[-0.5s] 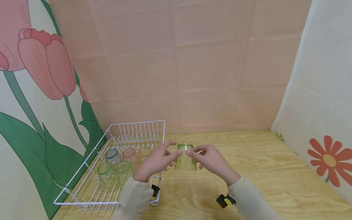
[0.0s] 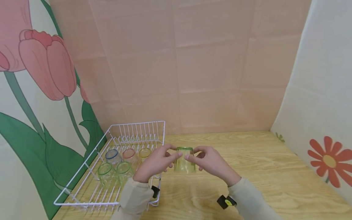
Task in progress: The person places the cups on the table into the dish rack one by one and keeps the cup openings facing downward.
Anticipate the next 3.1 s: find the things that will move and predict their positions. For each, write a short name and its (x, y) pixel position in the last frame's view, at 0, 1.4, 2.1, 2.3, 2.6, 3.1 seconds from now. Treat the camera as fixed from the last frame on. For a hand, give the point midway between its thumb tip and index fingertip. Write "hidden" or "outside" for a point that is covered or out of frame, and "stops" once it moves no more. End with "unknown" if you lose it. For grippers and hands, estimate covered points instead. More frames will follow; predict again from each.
green translucent cup: (185, 159) (179, 163) (148, 157) (144, 160) (143, 166) (145, 173)
left hand: (190, 151) (188, 159) (156, 152) (152, 154) (151, 162) (151, 168)
right hand: (197, 156) (191, 163) (195, 163) stops

